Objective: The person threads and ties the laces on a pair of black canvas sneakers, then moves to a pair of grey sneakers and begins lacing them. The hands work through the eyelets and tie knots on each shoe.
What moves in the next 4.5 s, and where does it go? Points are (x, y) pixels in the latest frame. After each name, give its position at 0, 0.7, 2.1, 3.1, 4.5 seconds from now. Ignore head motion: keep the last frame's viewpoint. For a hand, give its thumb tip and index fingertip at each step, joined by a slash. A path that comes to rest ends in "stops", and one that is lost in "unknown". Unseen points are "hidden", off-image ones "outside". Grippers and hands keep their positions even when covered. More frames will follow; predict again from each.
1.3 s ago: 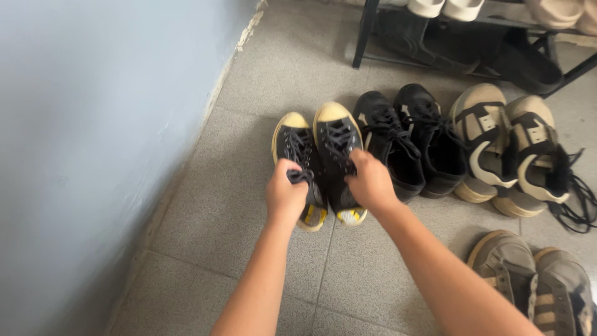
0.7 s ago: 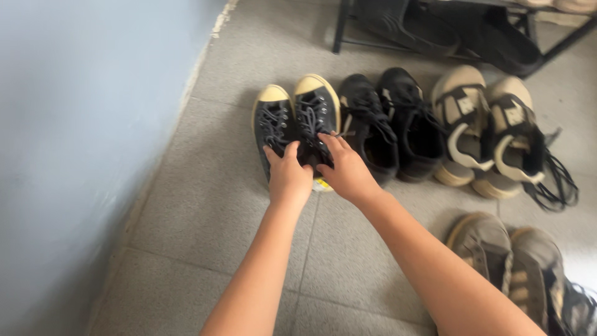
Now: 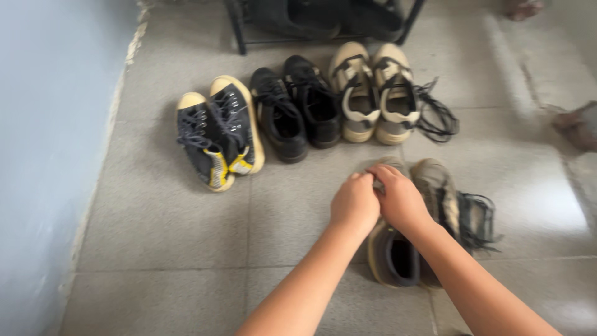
grey striped sneaker: (392, 229) (356, 191) (270, 200) stops
grey striped sneaker: (438, 213) (395, 198) (300, 202) (300, 202) (312, 206)
bundle of grey shoelaces: (478, 222) (478, 222) (418, 193) (368, 190) (347, 213)
left hand: (369, 187)/(372, 180) (396, 209)/(378, 194) (401, 189)/(387, 172) (356, 199)/(352, 186) (332, 197)/(331, 196)
right hand: (371, 190)/(368, 169) (385, 215)/(383, 185) (405, 191)/(426, 167) (373, 208)/(371, 194) (429, 135)/(433, 135)

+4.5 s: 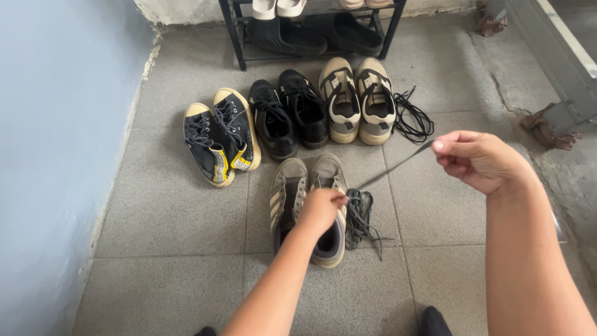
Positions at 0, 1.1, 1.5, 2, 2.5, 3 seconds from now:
grey striped sneaker: (327, 211) (337, 218) stops
single grey shoelace: (390, 170) (352, 178) (349, 177) (346, 178) (335, 171) (326, 180)
left hand: (348, 199)/(347, 199) (335, 181)/(338, 179) (333, 184)/(340, 178) (335, 183)/(337, 182) (328, 168)/(329, 162) (320, 181)/(322, 175)
right hand: (437, 143)/(440, 144) (350, 177)/(348, 175) (350, 176)/(349, 175) (344, 180)/(342, 172) (337, 183)/(338, 175) (331, 184)/(333, 182)

